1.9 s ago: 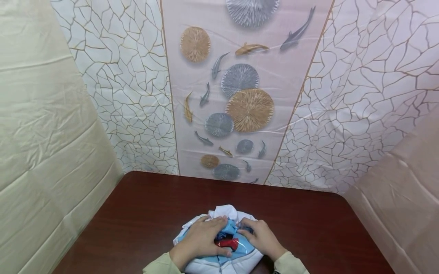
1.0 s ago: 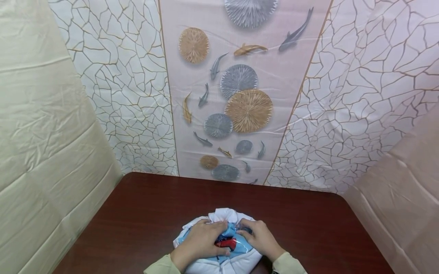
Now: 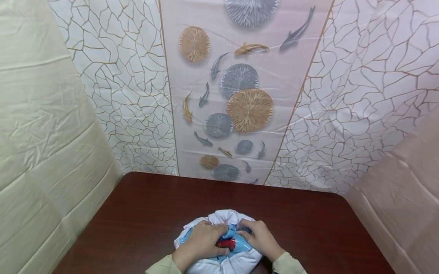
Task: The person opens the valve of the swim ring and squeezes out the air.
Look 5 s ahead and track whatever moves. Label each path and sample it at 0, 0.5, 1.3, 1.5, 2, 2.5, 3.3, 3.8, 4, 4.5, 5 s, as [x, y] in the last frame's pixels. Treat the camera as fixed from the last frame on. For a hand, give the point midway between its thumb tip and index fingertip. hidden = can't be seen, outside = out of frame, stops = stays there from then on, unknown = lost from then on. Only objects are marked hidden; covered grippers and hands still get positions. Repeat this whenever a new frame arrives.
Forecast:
left hand: [233, 237] [233, 239] [233, 239] [231, 241] [231, 242] [216, 226] [230, 231] [231, 233] stops

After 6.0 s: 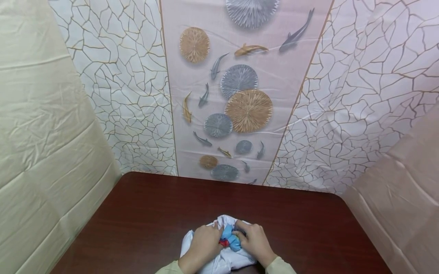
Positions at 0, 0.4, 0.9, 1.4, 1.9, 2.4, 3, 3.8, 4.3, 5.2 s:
left hand: [227, 234] [225, 236] [224, 239] [224, 238] [226, 236] [225, 236] [229, 234] [218, 229] [220, 233] [188, 219]
right hand: [238, 230] [238, 229] [238, 229] [239, 229] [239, 229] [238, 229] [238, 231] [250, 228] [249, 232] [264, 234]

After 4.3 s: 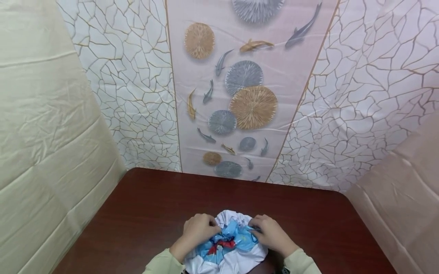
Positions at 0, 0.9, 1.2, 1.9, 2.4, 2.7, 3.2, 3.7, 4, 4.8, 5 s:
left hand: [223, 229] [192, 215] [202, 211] [207, 223] [207, 225] [208, 224] [193, 216] [202, 210] stops
right hand: [252, 229] [267, 231] [267, 228] [266, 234] [278, 223] [273, 220] [276, 224] [272, 221] [273, 222] [279, 240] [276, 230]

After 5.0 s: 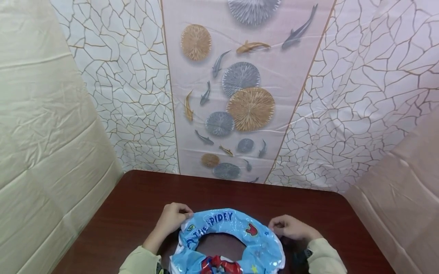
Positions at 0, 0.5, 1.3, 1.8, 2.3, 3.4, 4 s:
blue and white inflatable swim ring: [226, 250] [225, 247] [226, 237] [227, 236] [229, 231] [228, 227] hidden
left hand: [197, 213] [187, 209] [189, 219] [188, 224] [187, 227] [180, 239] unknown
right hand: [274, 232] [271, 219] [278, 228] [282, 233] [280, 233] [286, 239] unknown

